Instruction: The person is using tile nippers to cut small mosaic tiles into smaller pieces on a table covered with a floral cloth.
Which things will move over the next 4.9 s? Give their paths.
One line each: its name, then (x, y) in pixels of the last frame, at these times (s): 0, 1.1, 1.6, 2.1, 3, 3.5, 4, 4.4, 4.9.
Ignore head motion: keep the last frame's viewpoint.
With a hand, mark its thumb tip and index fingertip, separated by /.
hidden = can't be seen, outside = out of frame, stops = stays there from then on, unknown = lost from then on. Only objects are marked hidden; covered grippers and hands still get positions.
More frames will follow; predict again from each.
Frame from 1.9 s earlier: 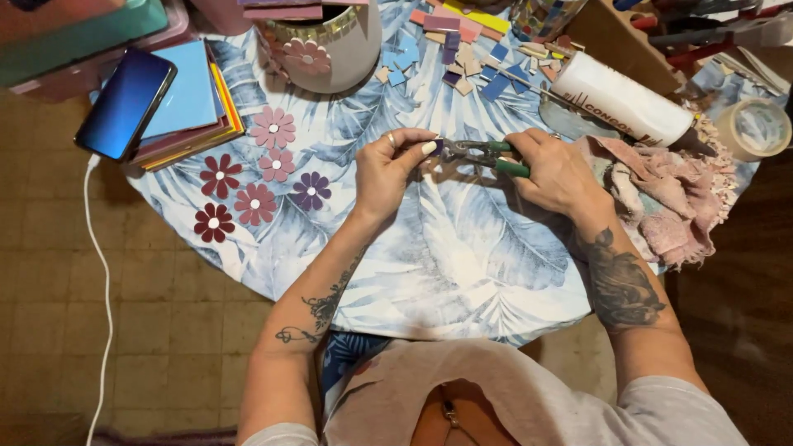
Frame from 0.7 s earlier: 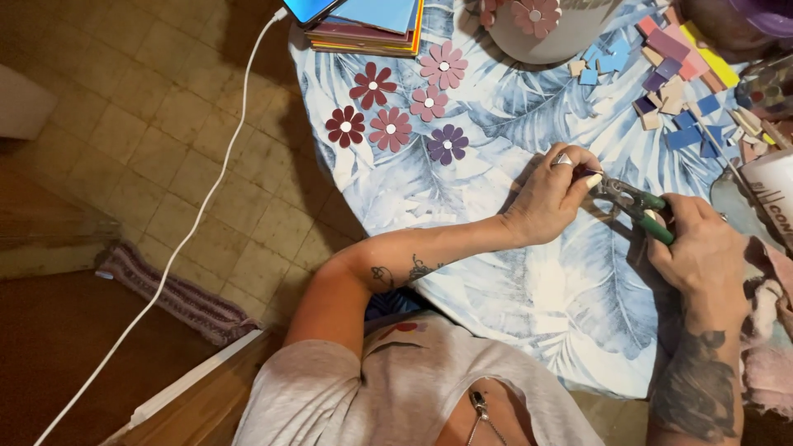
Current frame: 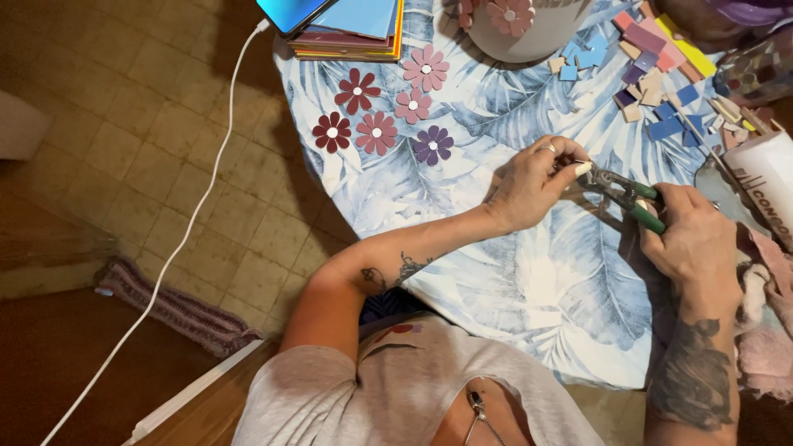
left hand: (581, 165)/(583, 163) (584, 158)/(594, 144) (583, 161)/(593, 149) (580, 162)/(593, 152) (583, 158)/(596, 145) (593, 162)/(605, 151) (590, 163)/(599, 150) (590, 167)/(592, 159) (586, 170)/(590, 161)
right hand: (647, 217)/(659, 189) (642, 212)/(654, 188) (638, 210)/(648, 194) (637, 213)/(646, 199) (631, 208)/(651, 184) (633, 211)/(651, 187) (641, 208)/(653, 190) (637, 211)/(652, 188) (645, 213)/(655, 205)

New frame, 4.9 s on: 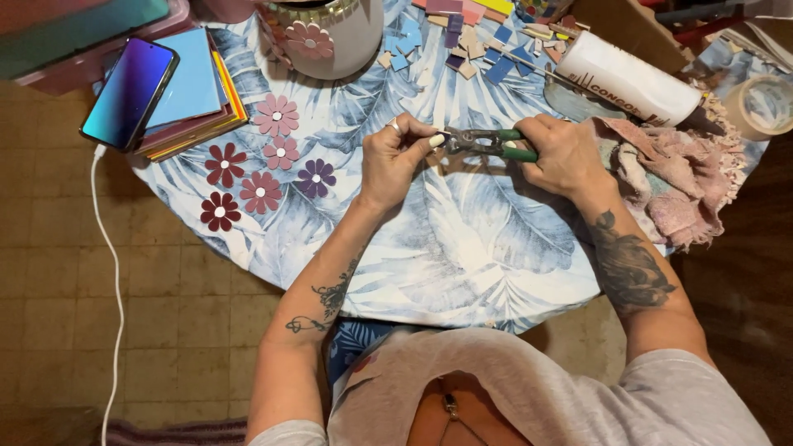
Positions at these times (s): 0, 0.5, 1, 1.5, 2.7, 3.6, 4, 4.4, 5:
left hand: (438, 138)/(436, 129) (437, 135)/(437, 125) (439, 138)/(440, 129) (433, 137)/(438, 124) (439, 137)/(435, 145) (435, 136)/(431, 158) stops
right hand: (516, 146)/(521, 135) (504, 148)/(509, 124) (512, 149)/(513, 131) (506, 150)/(507, 125) (508, 152)/(507, 134) (504, 157)/(503, 131) (503, 161)/(500, 135) (505, 156)/(501, 136) (504, 153)/(502, 132)

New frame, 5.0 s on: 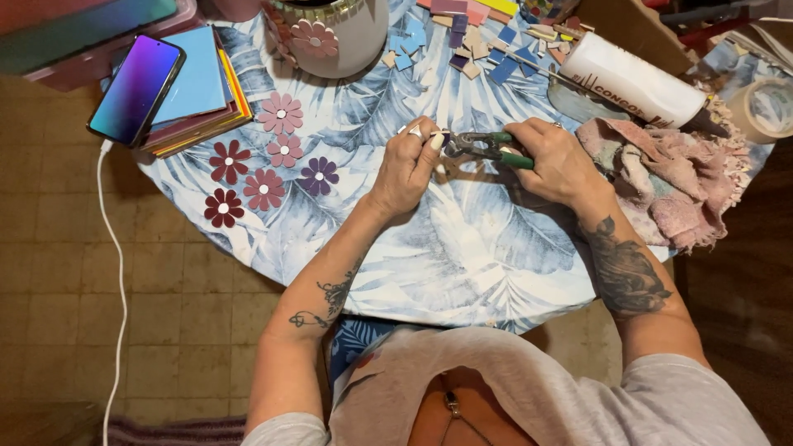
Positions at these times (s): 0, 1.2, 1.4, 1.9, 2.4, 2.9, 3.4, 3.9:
small purple tile piece: (442, 135) (440, 142) (441, 142) (442, 147) (441, 153) (440, 159) (442, 138) (443, 140)
left hand: (437, 134)/(435, 156) (437, 138)/(431, 156) (438, 140)/(428, 157) (438, 142)/(427, 162) (435, 144)/(431, 163) (435, 153)/(427, 165) (438, 138)/(434, 154) (436, 135)/(434, 154)
right hand: (507, 153)/(505, 132) (508, 159)/(505, 133) (506, 160)/(505, 133) (509, 159)/(505, 137) (508, 159)/(509, 148) (503, 166)/(498, 138) stops

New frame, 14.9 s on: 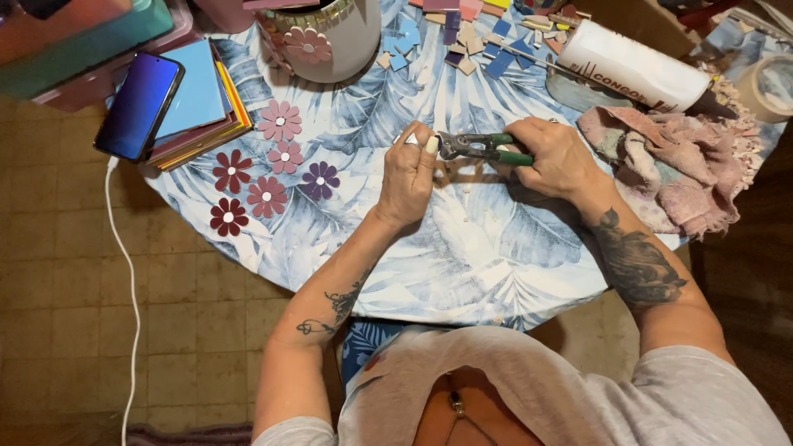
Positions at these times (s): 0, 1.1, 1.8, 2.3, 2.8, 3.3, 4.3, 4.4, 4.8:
green-handled tile nippers: (483, 147) (533, 96) (531, 97) (529, 98) (528, 98) (527, 97) (519, 94) stops
small purple tile piece: (437, 140) (424, 117) (425, 118) (426, 119) (424, 117) (404, 114) (314, 106) stops
left hand: (435, 136)/(440, 162) (423, 135)/(424, 100) (425, 132)/(426, 101) (425, 133)/(422, 97) (422, 126)/(425, 98) (410, 129)/(404, 116) (314, 121)/(304, 111) (312, 121)/(302, 111) (321, 109)/(297, 98)
right hand: (506, 152)/(504, 138) (520, 129)/(500, 118) (520, 128)/(497, 117) (517, 131)/(494, 119) (514, 132)/(492, 121) (511, 132)/(488, 122) stops

